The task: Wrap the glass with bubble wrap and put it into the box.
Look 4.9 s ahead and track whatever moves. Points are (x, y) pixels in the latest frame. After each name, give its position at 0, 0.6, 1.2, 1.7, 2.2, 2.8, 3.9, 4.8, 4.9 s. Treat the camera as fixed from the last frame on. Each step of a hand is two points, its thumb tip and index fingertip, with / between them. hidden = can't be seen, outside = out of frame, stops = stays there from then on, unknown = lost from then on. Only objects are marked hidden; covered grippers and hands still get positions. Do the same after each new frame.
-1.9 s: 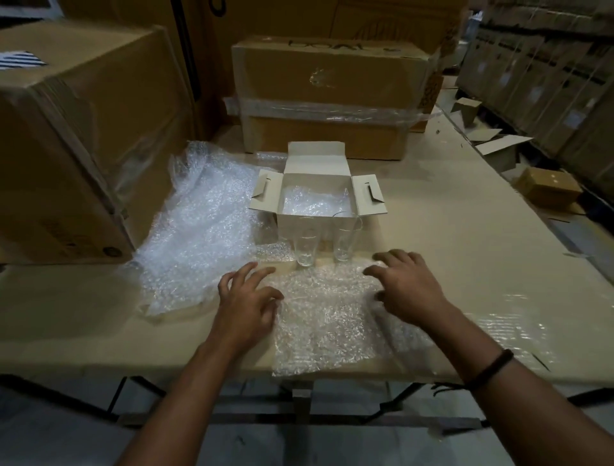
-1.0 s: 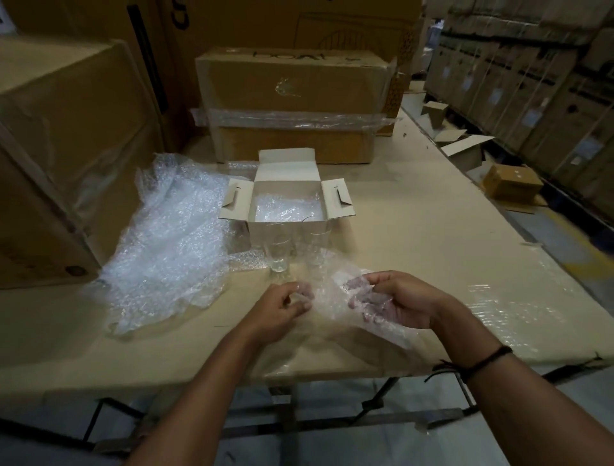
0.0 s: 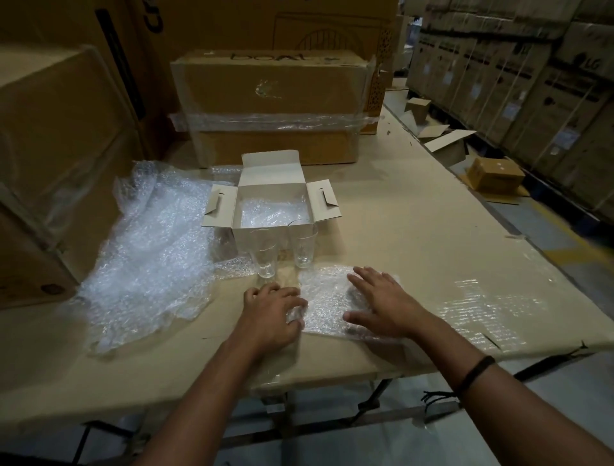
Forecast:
clear drinking glass: (265, 257) (265, 257) (265, 257) (265, 257) (261, 258) (260, 269) stops
bubble wrap sheet: (338, 302) (335, 305) (300, 300) (289, 303) (316, 254) (291, 235) (256, 254) (256, 265) (258, 263)
left hand: (303, 317)/(308, 297) (319, 317)/(310, 282) (260, 311)/(275, 297) (252, 307)/(265, 290) (276, 272)/(248, 244) (272, 286)/(262, 266) (271, 283)/(263, 270) (272, 282)/(264, 266) (273, 282)/(263, 261)
right hand: (341, 312)/(347, 269) (353, 321)/(348, 279) (319, 304)/(309, 274) (301, 297)/(288, 285) (329, 266)/(319, 261) (299, 247)/(297, 246) (274, 266)/(253, 258) (277, 263)/(256, 258) (277, 250)/(252, 243)

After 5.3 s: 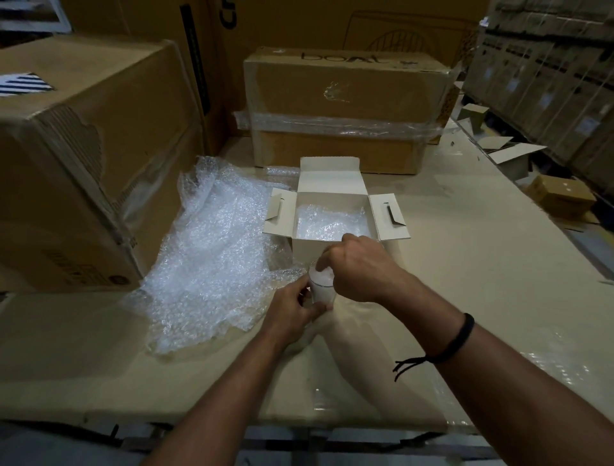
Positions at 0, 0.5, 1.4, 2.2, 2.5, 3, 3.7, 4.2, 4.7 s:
clear drinking glass: (322, 288) (325, 289) (321, 273) stops
bubble wrap sheet: hidden hidden hidden (213, 266) (255, 335) (316, 334) (347, 338) (383, 344) (413, 337)
left hand: (330, 303)/(324, 286) (332, 303)/(322, 287) (332, 291)/(318, 271) (225, 275)/(233, 279) (295, 314)/(297, 334) (322, 346)/(326, 333) (301, 352)/(265, 336) (327, 378)/(349, 356) (386, 370)/(380, 336)
right hand: (337, 267)/(312, 260) (344, 273)/(319, 269) (348, 318)/(350, 308) (351, 310)/(352, 309) (319, 335)/(320, 312) (385, 311)/(390, 308) (370, 345)/(370, 305) (351, 286)/(365, 292) (423, 299)/(422, 291)

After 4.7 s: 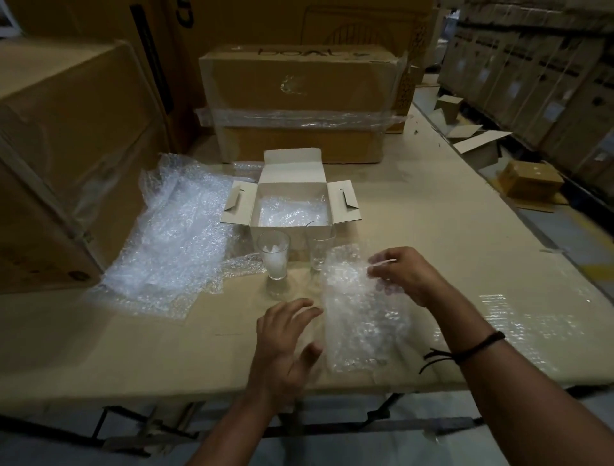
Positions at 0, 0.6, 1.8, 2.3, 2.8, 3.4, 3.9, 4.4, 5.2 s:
clear drinking glass: (274, 257) (274, 257) (274, 257) (274, 257) (274, 257) (273, 274) stops
bubble wrap sheet: (274, 261) (274, 261) (274, 261) (274, 261) (274, 261) (272, 276) (270, 282) hidden hidden
bubble wrap sheet: (363, 309) (362, 312) (338, 301) (329, 303) (323, 307) (305, 242) (260, 254) (262, 259) (263, 261)
left hand: (320, 333)/(322, 306) (343, 332)/(308, 329) (311, 303)/(305, 317) (298, 299)/(292, 302) (268, 290)/(263, 276) (281, 292)/(275, 269) (276, 289)/(271, 275) stops
right hand: (371, 274)/(371, 267) (362, 292)/(352, 281) (376, 303)/(377, 293) (366, 302)/(356, 286) (335, 304)/(328, 290) (313, 236)/(311, 230) (269, 264)/(280, 266) (287, 263)/(268, 256) (281, 279)/(263, 261)

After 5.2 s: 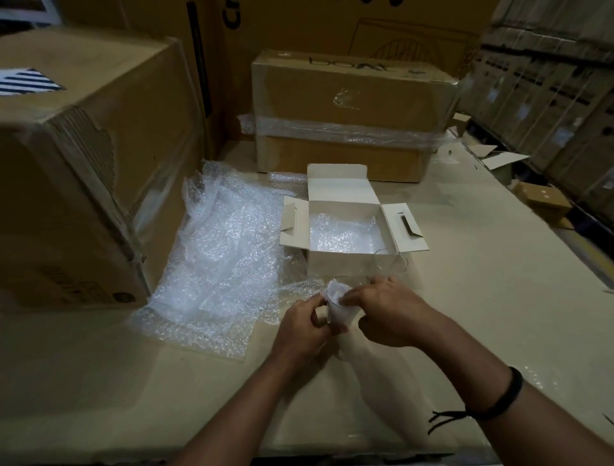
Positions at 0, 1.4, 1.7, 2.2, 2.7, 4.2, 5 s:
clear drinking glass: (342, 307) (327, 236) (331, 232) stops
clear drinking glass: (389, 266) (389, 266) (389, 266) (382, 273) (358, 279) stops
bubble wrap sheet: (340, 296) (327, 232) (331, 231) (331, 231) (331, 231) hidden hidden
bubble wrap sheet: hidden hidden hidden hidden (248, 307) (338, 340) (387, 328)
left hand: (347, 325)/(339, 307) (304, 301)/(296, 282) (304, 303)/(296, 283) (304, 304)/(297, 287) (279, 295)/(289, 278) (331, 374)/(338, 356) (351, 338)/(342, 352)
right hand: (358, 316)/(333, 293) (327, 220)/(335, 231) (347, 204)/(349, 212) (373, 276)/(382, 237) (344, 295)/(375, 249) (345, 336)/(345, 328) (425, 322)/(449, 318)

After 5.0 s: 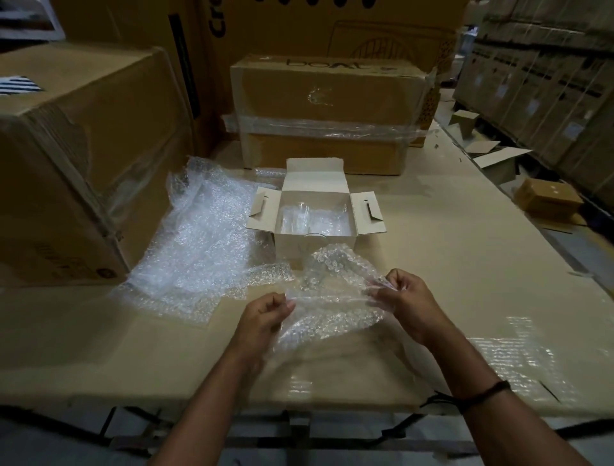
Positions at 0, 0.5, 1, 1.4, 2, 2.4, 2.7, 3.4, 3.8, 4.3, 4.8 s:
clear drinking glass: (314, 257) (314, 257) (314, 257) (314, 257) (314, 257) (314, 257) (314, 257) (314, 257) (314, 257) (312, 261) (321, 276)
bubble wrap sheet: (331, 298) (355, 304) (377, 328) (361, 323) (376, 302) (403, 293) (395, 306) (378, 311) (361, 311) (365, 313) (379, 244)
left hand: (296, 305)/(285, 316) (293, 319)/(291, 294) (340, 330)/(335, 311) (301, 317)/(296, 318) (293, 286)/(295, 282) (368, 328)/(373, 314) (349, 330)/(374, 287) (362, 311)/(355, 288) (352, 301)/(342, 293) (321, 278)/(295, 261) (333, 296)/(320, 279)
right hand: (372, 295)/(391, 290) (404, 295)/(397, 260) (424, 311)/(426, 285) (357, 338)/(355, 299) (362, 321)/(357, 329) (441, 302)/(438, 307) (428, 306)/(428, 301) (407, 320)/(393, 314) (375, 326)/(376, 305) (387, 317)/(375, 295) (373, 247)/(372, 241)

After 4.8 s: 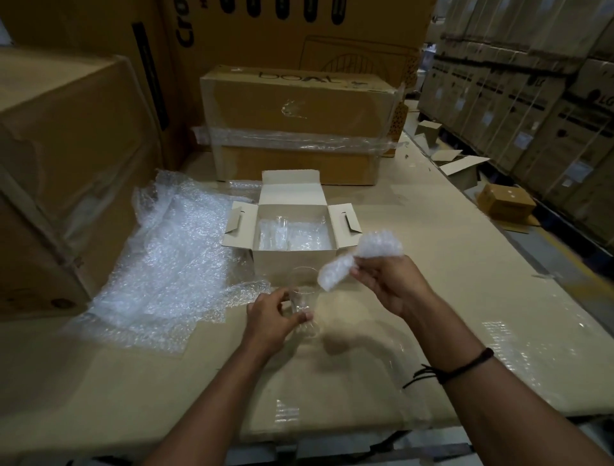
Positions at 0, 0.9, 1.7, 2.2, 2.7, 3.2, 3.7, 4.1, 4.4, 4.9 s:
bubble wrap sheet: (360, 258) (298, 279) (304, 296) stops
bubble wrap sheet: hidden hidden hidden hidden (184, 273) (178, 274) (233, 326) (234, 348) (268, 361) (373, 352)
left hand: (316, 313)/(301, 296) (313, 311)/(300, 299) (314, 313)/(301, 297) (281, 308)/(282, 280) (188, 261)/(183, 251) (155, 251)/(158, 255) (267, 341)/(264, 340) (237, 337)/(241, 322) (265, 369)/(261, 359) (366, 383)/(366, 350)
right hand: (354, 262)/(353, 256) (311, 266)/(302, 257) (328, 285)/(294, 287) (326, 301)/(325, 293) (319, 299)/(323, 290) (319, 300)/(323, 288) (341, 301)/(334, 299) (269, 360)/(269, 342) (338, 342)/(322, 337) (384, 291)/(374, 278)

